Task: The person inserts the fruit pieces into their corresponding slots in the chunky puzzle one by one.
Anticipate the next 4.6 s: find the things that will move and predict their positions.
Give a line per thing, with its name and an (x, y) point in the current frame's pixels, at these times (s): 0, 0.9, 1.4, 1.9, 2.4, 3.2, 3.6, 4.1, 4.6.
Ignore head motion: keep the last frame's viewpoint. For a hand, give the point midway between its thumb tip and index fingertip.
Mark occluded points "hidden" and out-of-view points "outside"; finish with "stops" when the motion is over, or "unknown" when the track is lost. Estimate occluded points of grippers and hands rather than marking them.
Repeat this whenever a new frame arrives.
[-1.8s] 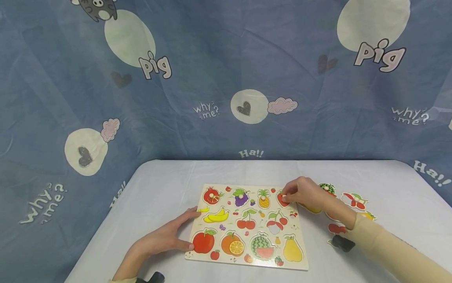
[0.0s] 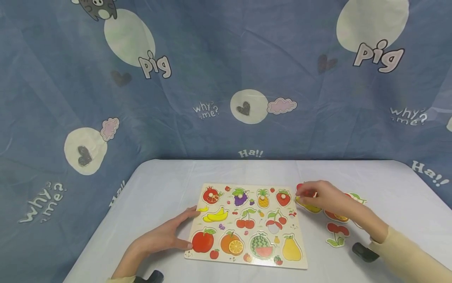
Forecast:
yellow banana puzzle piece: (309, 206) (307, 204) (307, 204) (303, 205) (295, 204) (283, 206) (275, 206) (267, 204) (256, 206)
right hand: (291, 199) (298, 205) (300, 204) (297, 204) (290, 204) (278, 205) (271, 206) (261, 205) (250, 206)

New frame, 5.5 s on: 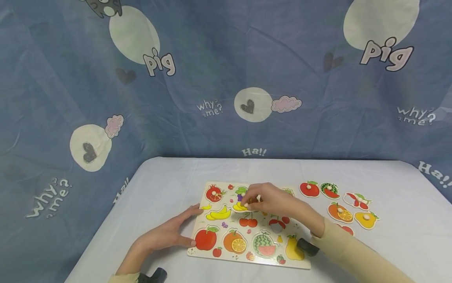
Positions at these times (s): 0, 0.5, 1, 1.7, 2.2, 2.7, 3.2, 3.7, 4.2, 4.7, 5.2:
yellow banana puzzle piece: (243, 207) (235, 207) (229, 210) (220, 212) stops
right hand: (237, 207) (230, 207) (224, 209) (215, 211) (213, 212) (211, 214) (211, 214) (213, 212) (218, 213) (227, 212) (237, 210)

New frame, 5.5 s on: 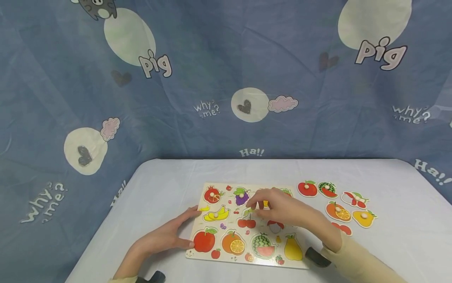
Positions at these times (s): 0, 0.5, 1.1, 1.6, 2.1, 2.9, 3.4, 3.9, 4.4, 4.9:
right hand: (244, 210) (256, 212) (270, 216) (284, 216) (297, 218) (318, 223) (328, 231) (332, 234) stops

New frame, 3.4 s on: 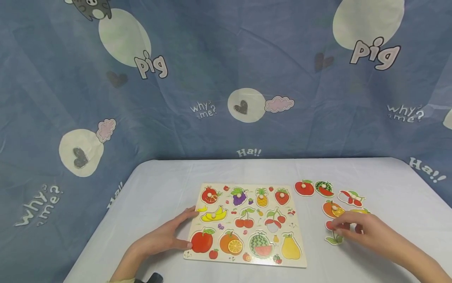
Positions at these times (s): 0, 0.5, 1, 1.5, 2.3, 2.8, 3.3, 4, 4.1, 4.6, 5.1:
red cherry pair puzzle piece: (335, 233) (335, 233) (336, 232) (335, 232) (333, 234) (331, 235) (328, 234) (321, 230) (320, 230) (315, 228) (306, 227)
right hand: (324, 230) (329, 233) (328, 232) (328, 233) (326, 236) (325, 239) (322, 239) (314, 235) (313, 234) (307, 231) (299, 229)

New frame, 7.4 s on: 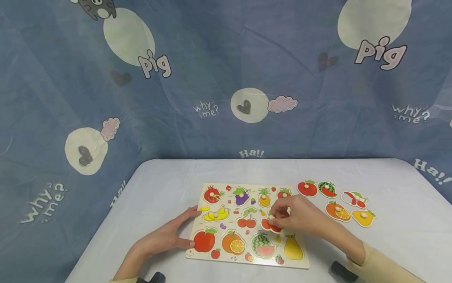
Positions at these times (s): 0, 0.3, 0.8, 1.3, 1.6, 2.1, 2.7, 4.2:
red cherry pair puzzle piece: (272, 221) (268, 220) (261, 219) (254, 219) (251, 219) (249, 218) stops
right hand: (264, 220) (260, 220) (253, 218) (247, 219) (244, 218) (242, 217) (238, 218) (243, 214)

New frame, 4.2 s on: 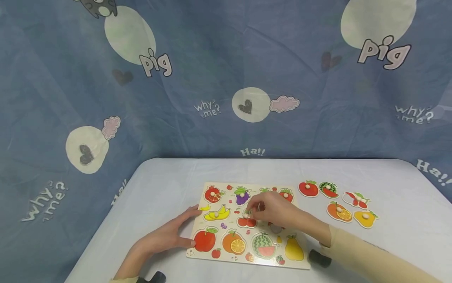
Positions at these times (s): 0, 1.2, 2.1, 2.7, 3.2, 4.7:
right hand: (243, 213) (263, 208) (291, 209) (310, 205) (323, 202) (347, 197)

